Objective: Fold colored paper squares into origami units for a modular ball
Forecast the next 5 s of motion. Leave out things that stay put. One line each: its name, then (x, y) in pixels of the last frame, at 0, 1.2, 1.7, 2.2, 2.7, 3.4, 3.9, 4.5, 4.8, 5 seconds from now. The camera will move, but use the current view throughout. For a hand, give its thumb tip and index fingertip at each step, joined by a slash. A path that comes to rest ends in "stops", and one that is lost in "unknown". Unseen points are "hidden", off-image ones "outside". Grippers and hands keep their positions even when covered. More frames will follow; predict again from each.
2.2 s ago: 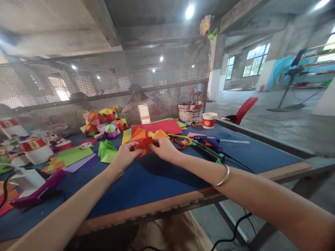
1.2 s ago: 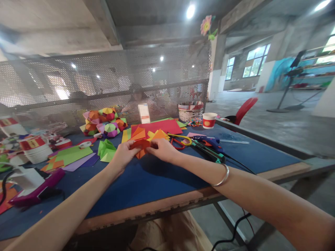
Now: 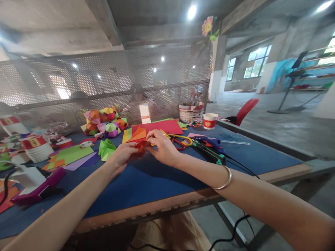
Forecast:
left hand: (145, 150)/(144, 148) (146, 152)/(146, 152) (140, 155)/(142, 157) (146, 155)/(146, 149) (146, 152)/(143, 154) (149, 151)/(145, 156) (143, 151)/(144, 152) (142, 155)/(147, 152) (139, 153)/(145, 154) unknown
right hand: (144, 147)/(146, 149) (146, 150)/(147, 152) (149, 148)/(149, 150) (150, 147)/(151, 150) (148, 148)/(148, 150) (146, 150)/(145, 153) (146, 154)/(149, 158) (149, 156)/(149, 158) (151, 156)/(148, 160) (151, 151)/(150, 155)

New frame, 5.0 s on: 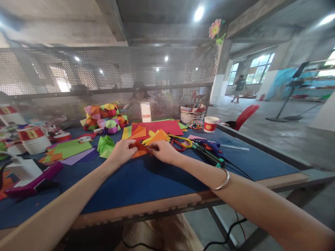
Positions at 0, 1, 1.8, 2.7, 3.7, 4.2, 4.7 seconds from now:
orange folded paper: (140, 150) hidden (104, 156) stops
orange folded paper: (158, 137) (153, 140) (152, 139) (144, 141) (145, 143) (139, 149) (138, 150)
right hand: (150, 150)/(149, 155) (164, 141)/(158, 137) (160, 142)/(157, 138) (155, 142)/(149, 141) (151, 141)/(147, 144) (146, 148)/(147, 148) (145, 149)/(149, 149)

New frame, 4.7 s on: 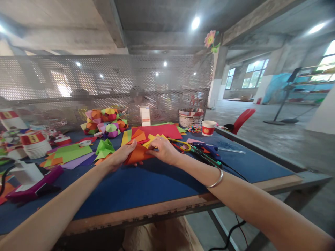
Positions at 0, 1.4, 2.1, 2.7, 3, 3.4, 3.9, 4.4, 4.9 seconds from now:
orange folded paper: (138, 154) (141, 148) (143, 146) (142, 147) (140, 149) (141, 151) (139, 150) (138, 148) (141, 145)
left hand: (141, 138)/(145, 156) (140, 140)/(138, 148) (138, 139)/(140, 146) (138, 146)/(136, 137) (135, 139)/(134, 141) (141, 144)/(141, 145) (141, 148)/(140, 147) (139, 149)/(137, 147) (141, 147)/(138, 143)
right hand: (145, 153)/(148, 153) (142, 148)/(153, 150) (144, 144)/(155, 148) (150, 141)/(154, 144) (151, 146)/(153, 148) (146, 148)/(149, 149) (152, 150)/(144, 135) (142, 157)/(143, 156) (145, 146)/(155, 148)

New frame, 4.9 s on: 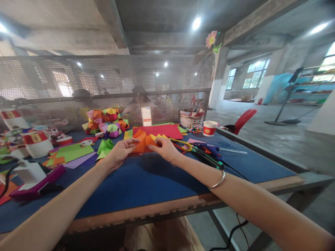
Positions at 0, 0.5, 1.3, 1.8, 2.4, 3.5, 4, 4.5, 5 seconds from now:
orange folded paper: (143, 145) (142, 148) (140, 153) (141, 154) (140, 155) stops
left hand: (143, 147)/(140, 143) (146, 144)/(137, 154) (146, 146)/(144, 148) (146, 147)/(144, 149) (147, 148)/(143, 152) stops
right hand: (146, 146)/(156, 148) (145, 150)/(151, 150) (143, 150)/(147, 146) (144, 150)/(146, 152) (142, 152)/(148, 155) (142, 152)/(152, 156) (143, 151)/(152, 156) (140, 153)/(151, 156) (142, 156)/(149, 157)

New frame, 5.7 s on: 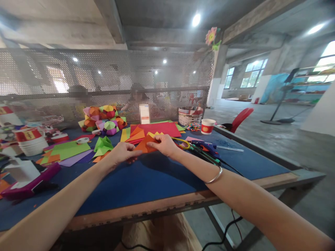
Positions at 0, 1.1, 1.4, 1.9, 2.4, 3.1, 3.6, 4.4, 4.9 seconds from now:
orange folded paper: (146, 145) (144, 163) (145, 162) (149, 161) (150, 161) (148, 162) (149, 161) (150, 161) (148, 161)
left hand: (147, 153)/(136, 158) (147, 162)/(147, 166) (146, 165)/(146, 169) (145, 168)/(145, 170) stops
right hand: (141, 142)/(154, 147) (146, 160)/(155, 159) (147, 161)/(148, 158) (152, 164)/(149, 149) (164, 159)/(154, 150) (150, 167)/(154, 164) (158, 166)/(162, 163) (168, 160)/(167, 157) (152, 164)/(156, 162)

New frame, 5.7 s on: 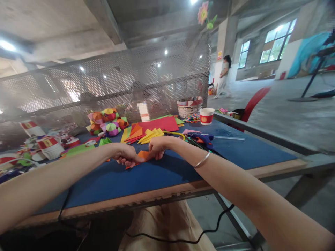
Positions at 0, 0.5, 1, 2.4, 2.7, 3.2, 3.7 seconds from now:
orange folded paper: (141, 157) (141, 158) (140, 158) hidden (137, 157) (134, 149) (135, 149)
left hand: (151, 165)/(132, 166) (142, 169)/(126, 170) (136, 172)/(117, 173) (138, 138)/(135, 143) (136, 140)/(134, 145) (133, 141)/(140, 149) (134, 142)/(140, 151)

